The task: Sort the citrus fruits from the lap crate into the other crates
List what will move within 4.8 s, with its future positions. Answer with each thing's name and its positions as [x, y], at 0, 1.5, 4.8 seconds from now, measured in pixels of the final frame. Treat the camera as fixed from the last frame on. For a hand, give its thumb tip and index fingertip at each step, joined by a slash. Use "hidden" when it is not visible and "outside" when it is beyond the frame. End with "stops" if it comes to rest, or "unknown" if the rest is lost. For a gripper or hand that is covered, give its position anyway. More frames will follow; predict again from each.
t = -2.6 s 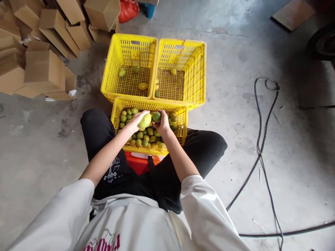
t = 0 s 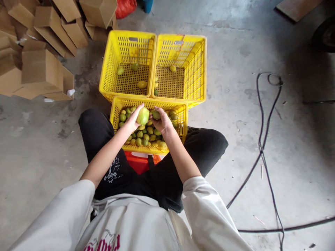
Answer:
small dark green citrus: [157, 114] [156, 114] [163, 68]
left hand: [143, 103]/[145, 108] [140, 104]/[144, 108] [139, 147]/[140, 145]
right hand: [153, 107]/[156, 108] [157, 106]/[154, 108] [170, 192]/[175, 197]

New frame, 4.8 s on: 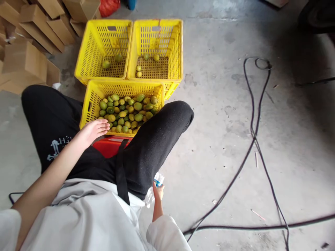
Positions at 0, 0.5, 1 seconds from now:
clear water bottle with blue label: [156, 185] [217, 147] [93, 147]
white bottle cap: hidden [199, 189] [106, 140]
left hand: [104, 122]/[106, 121] [125, 145]/[132, 122] [104, 158]/[100, 133]
right hand: [153, 182]/[158, 186] [230, 131]/[200, 127] [101, 124]/[106, 137]

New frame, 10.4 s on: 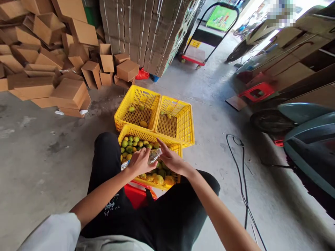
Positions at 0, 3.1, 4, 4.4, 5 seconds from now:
left hand: [155, 162]/[151, 153] [143, 173]/[142, 167] [144, 176]/[139, 174] [148, 177]/[141, 177] [144, 181]/[136, 178]

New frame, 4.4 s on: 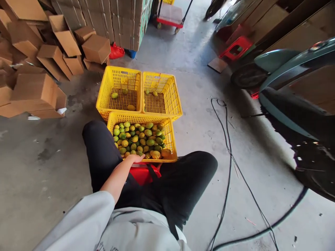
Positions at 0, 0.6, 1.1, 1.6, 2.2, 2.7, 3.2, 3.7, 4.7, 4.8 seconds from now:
bumpy green lemon: hidden hidden hidden hidden hidden hidden [131, 131] [126, 151] [133, 153] [133, 151]
yellow lemon: hidden hidden hidden hidden hidden hidden hidden [159, 153] [152, 153] [151, 151]
left hand: [146, 155]/[141, 158] [143, 160]/[136, 160] [137, 157]/[136, 158] [135, 152]/[134, 151] [126, 143]/[122, 142] [125, 140]/[121, 134] [132, 132]/[130, 130] [124, 147]/[126, 142] [130, 147]/[134, 144] [129, 146]/[133, 143]

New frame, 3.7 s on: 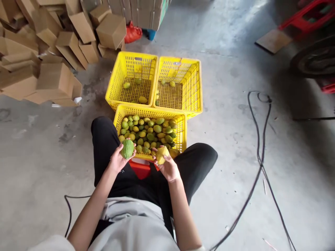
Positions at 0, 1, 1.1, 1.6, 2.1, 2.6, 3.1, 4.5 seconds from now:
bumpy green lemon: [127, 149] [136, 150] [136, 148] [138, 146] [140, 144] [137, 144] [138, 147] [136, 145]
yellow lemon: [162, 155] [155, 153] [155, 150] [162, 149] [157, 149] [160, 151] [158, 150] [157, 149]
left hand: [125, 144]/[129, 138] [132, 143]/[137, 141] [131, 143]/[136, 139] [139, 142]/[140, 139] [136, 138]/[142, 139] [134, 138]/[139, 137] [137, 140]/[139, 137] [133, 140]/[137, 139]
right hand: [163, 153]/[161, 145] [160, 149]/[156, 145] [160, 150]/[156, 143] [160, 147]/[162, 141] [160, 147]/[158, 142] [162, 146]/[159, 146] [164, 148]/[160, 144] [161, 149]/[160, 144]

